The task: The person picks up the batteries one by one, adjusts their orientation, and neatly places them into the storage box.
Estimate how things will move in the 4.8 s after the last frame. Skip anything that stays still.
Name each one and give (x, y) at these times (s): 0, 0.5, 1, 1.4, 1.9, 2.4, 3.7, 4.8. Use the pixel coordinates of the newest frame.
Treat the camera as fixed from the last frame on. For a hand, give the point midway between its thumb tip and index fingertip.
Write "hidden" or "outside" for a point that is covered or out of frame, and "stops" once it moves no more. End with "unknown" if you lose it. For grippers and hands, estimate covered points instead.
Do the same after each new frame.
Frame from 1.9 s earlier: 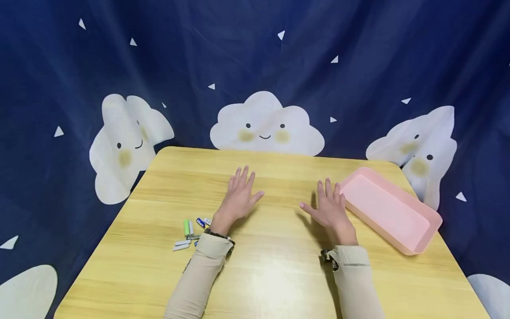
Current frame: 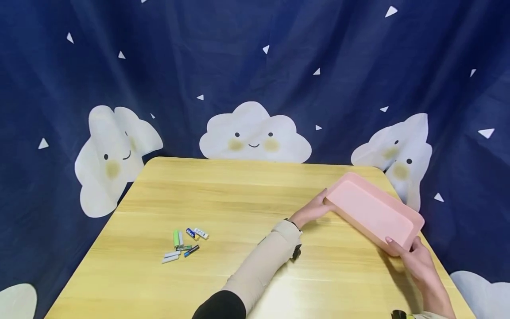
pink plastic storage box: (374, 214) (368, 212) (357, 208) (345, 204) (325, 198) (305, 194) (273, 192) (270, 193)
left hand: (331, 196) (328, 198) (317, 198) (307, 198) (290, 196) (271, 198) (242, 206) (237, 208)
right hand: (395, 237) (392, 233) (380, 229) (372, 222) (355, 214) (333, 208) (307, 201) (300, 201)

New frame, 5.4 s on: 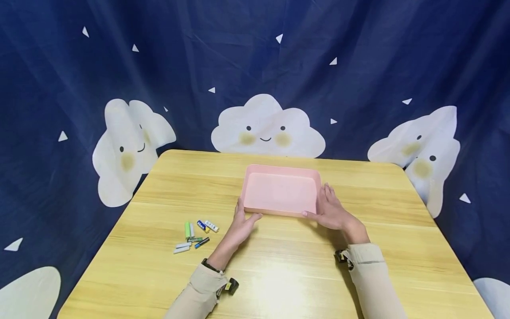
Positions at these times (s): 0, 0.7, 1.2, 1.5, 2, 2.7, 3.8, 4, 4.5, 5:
white battery with blue print: (211, 226) (211, 226) (211, 226) (211, 226) (211, 226) (211, 226) (214, 224) (213, 223) (217, 215) (224, 204)
left hand: (247, 205) (249, 208) (250, 210) (247, 207) (218, 199) (206, 232) (209, 232) (210, 233) (216, 220) (222, 208)

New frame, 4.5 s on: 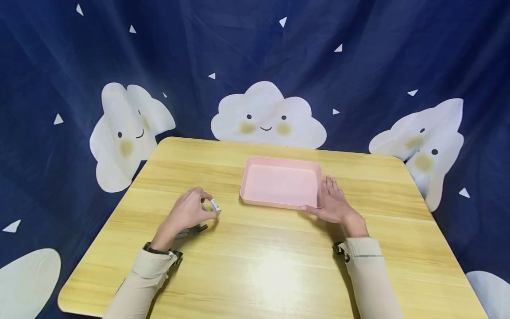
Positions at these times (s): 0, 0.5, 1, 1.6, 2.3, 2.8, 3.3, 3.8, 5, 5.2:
white battery with blue print: (215, 205) (223, 193) (233, 183) (241, 172) (249, 171) (250, 175) (250, 178) stops
left hand: (214, 210) (221, 198) (231, 185) (239, 175) (247, 173) (248, 176) (248, 180) (248, 182) (247, 180) (248, 177)

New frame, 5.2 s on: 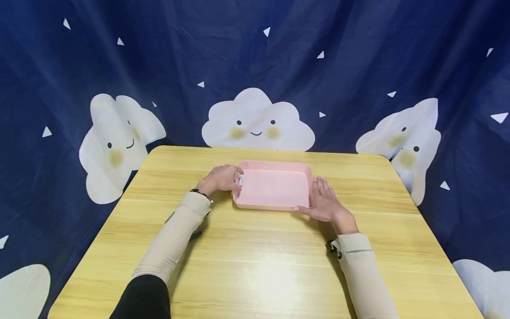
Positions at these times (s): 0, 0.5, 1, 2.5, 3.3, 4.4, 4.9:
blue and gold battery: (198, 218) (198, 218) (198, 218) (197, 217) (197, 219) (217, 195) (229, 183)
left hand: (240, 182) (230, 173) (206, 184) (193, 225) (194, 228) (216, 198) (228, 186)

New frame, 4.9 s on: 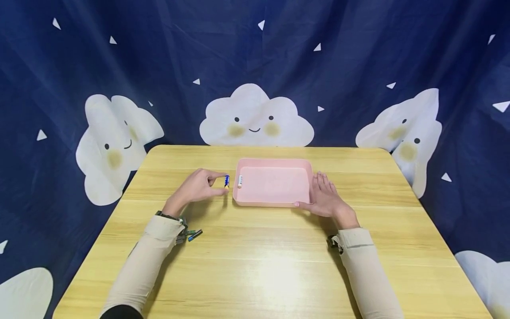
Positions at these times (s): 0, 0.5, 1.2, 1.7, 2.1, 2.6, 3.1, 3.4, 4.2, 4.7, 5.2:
blue and gold battery: (227, 182) (232, 176) (240, 175) (243, 177) (245, 180) stops
left hand: (226, 184) (231, 178) (239, 177) (242, 180) (243, 182) (243, 183) (243, 183) (244, 182) (224, 162) (196, 172) (182, 201)

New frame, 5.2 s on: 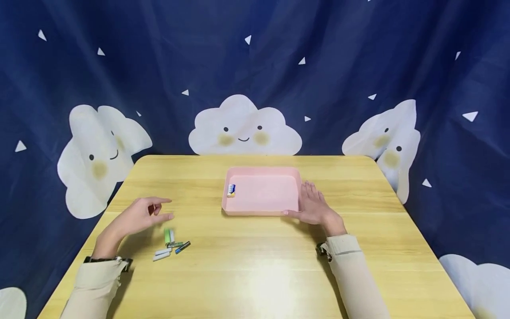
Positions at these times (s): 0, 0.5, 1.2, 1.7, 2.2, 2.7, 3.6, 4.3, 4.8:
lime green battery: (167, 237) (167, 237) (167, 236) (167, 234) (165, 236) (163, 230) (196, 195) (217, 179) (226, 178)
left hand: (170, 210) (166, 233) (169, 239) (169, 237) (167, 240) (164, 233) (196, 197) (217, 180) (226, 178)

